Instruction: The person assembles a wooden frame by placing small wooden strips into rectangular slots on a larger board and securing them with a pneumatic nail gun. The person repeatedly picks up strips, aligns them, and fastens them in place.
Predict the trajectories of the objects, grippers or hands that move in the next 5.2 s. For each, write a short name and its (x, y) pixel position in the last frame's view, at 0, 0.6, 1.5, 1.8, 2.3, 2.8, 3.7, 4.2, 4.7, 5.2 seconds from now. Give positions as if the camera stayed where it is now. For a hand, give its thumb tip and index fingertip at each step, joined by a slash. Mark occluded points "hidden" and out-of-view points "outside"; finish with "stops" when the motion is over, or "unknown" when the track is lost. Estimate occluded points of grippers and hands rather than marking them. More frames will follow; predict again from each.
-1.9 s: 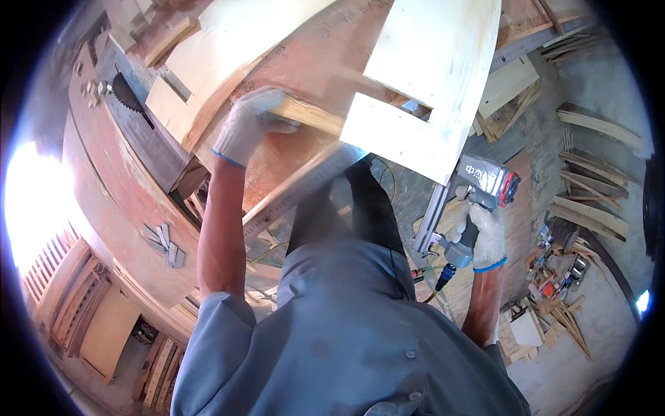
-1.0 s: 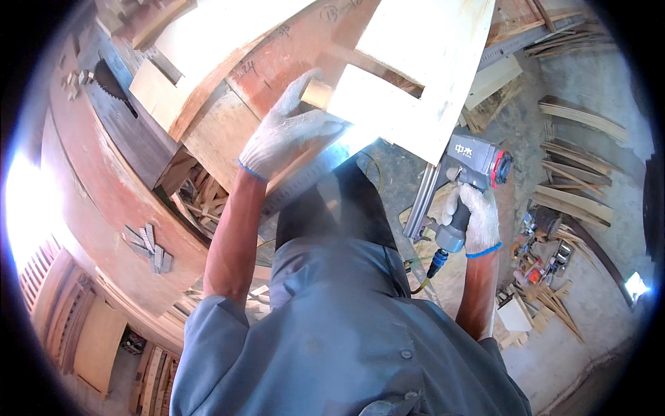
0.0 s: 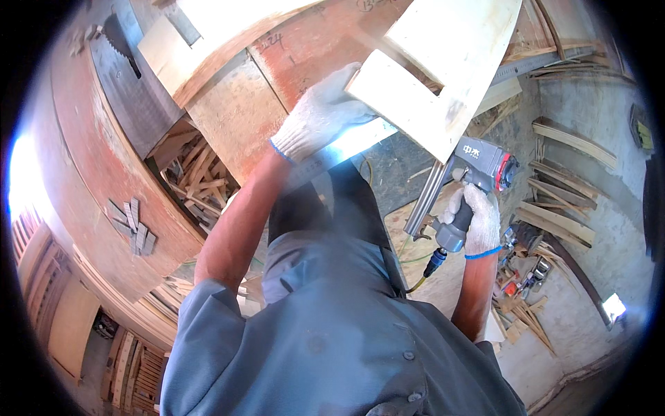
grey and red pneumatic nail gun: (470, 177) (471, 175) (474, 175) (485, 193) (468, 182) (469, 178) (472, 180) (471, 184) (476, 213) (456, 226)
left hand: (370, 109)/(358, 70) (373, 111)/(369, 69) (368, 110)/(367, 72) (367, 113)/(369, 78) (361, 108)/(366, 75) (363, 96)/(366, 73) (373, 83)/(363, 91) (368, 86)/(374, 90) (366, 77)/(371, 83) (361, 72)/(368, 79)
right hand: (467, 185)/(458, 174) (468, 184)/(457, 173) (469, 184)/(458, 173) (477, 205)/(472, 187) (457, 205)/(455, 179) (456, 202)/(452, 178) (451, 208)/(451, 184) (453, 205)/(453, 184) (458, 233)/(458, 213) (442, 245)/(440, 223)

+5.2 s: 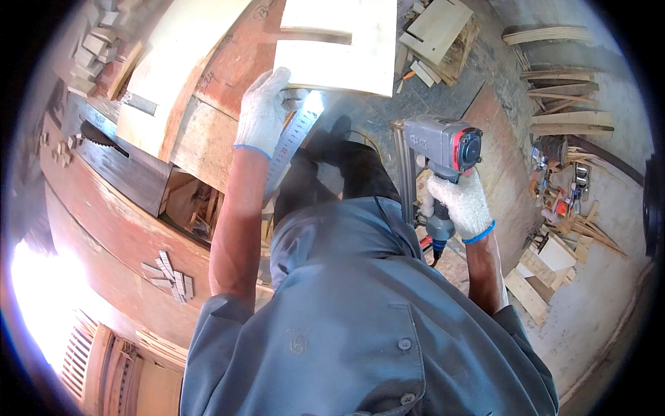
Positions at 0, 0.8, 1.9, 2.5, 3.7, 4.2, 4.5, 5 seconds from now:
grey and red pneumatic nail gun: (437, 156) (430, 114) stops
pale curved slotted plywood board: (343, 12) (339, 18) outside outside outside outside (328, 3) (332, 7)
short wooden strip: (332, 89) (324, 87) (319, 85) (319, 85) (323, 86) (323, 85) (330, 89) (331, 88)
right hand: (432, 180)/(421, 161) (422, 138)/(411, 123) (420, 131)/(411, 113) stops

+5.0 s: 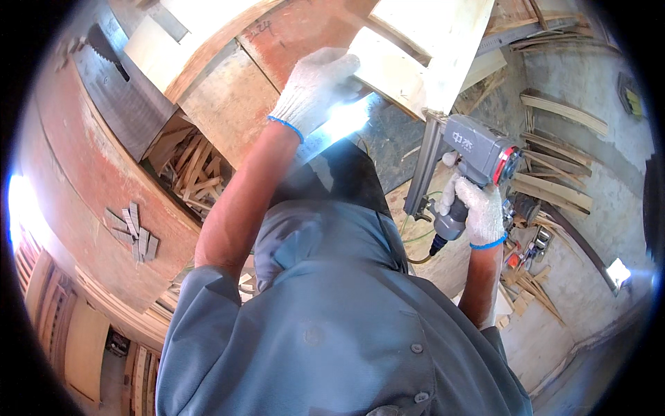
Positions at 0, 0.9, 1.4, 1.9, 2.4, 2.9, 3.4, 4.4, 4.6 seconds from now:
grey and red pneumatic nail gun: (469, 162) (467, 158) (467, 159) (464, 156) (466, 156) (464, 160) (462, 160) (462, 147) (455, 143)
pale curved slotted plywood board: (429, 25) (430, 26) (427, 27) (427, 27) (428, 26) (431, 27) (443, 29) stops
left hand: (354, 59)/(358, 60) (355, 61)/(357, 60) (353, 69)/(352, 63) (357, 61)/(357, 64) (357, 61)/(358, 63) (359, 66)/(355, 63) (366, 65)/(360, 50) (377, 74)/(371, 71) (377, 76)/(374, 75)
right hand: (456, 180)/(449, 157) (456, 177)/(448, 157) (453, 181)/(448, 166) (453, 183)/(448, 159) (453, 180)/(447, 158) (445, 184)/(445, 172) (443, 186)/(440, 166) (443, 172)/(440, 152) (434, 168)/(431, 154)

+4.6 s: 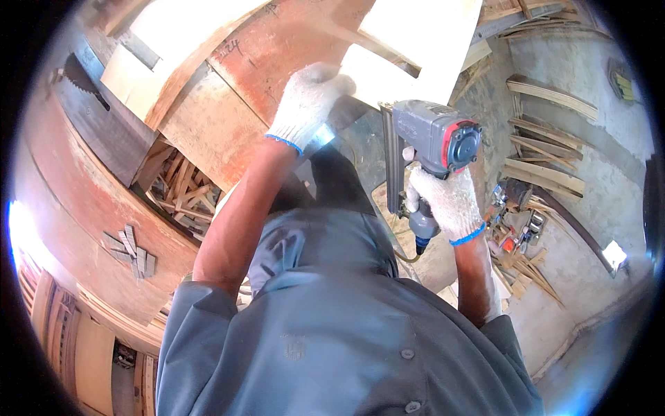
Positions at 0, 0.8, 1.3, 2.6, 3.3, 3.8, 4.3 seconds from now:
grey and red pneumatic nail gun: (430, 148) (412, 134) (409, 140) (419, 190) (448, 168) (466, 147) (533, 88)
pale curved slotted plywood board: (418, 29) (421, 15) (421, 15) (435, 18) outside outside outside
left hand: (348, 84)/(347, 82) (295, 72)/(305, 72) (281, 80)/(296, 77) (344, 61)/(342, 67) (324, 26)/(325, 13) (310, 14)/outside (316, 63)/(308, 20)
right hand: (409, 175)/(406, 160) (393, 162)/(389, 146) (382, 166)/(390, 169) (406, 211)/(409, 213) (440, 181)/(437, 185) (459, 160)/(454, 163) (526, 92)/(521, 100)

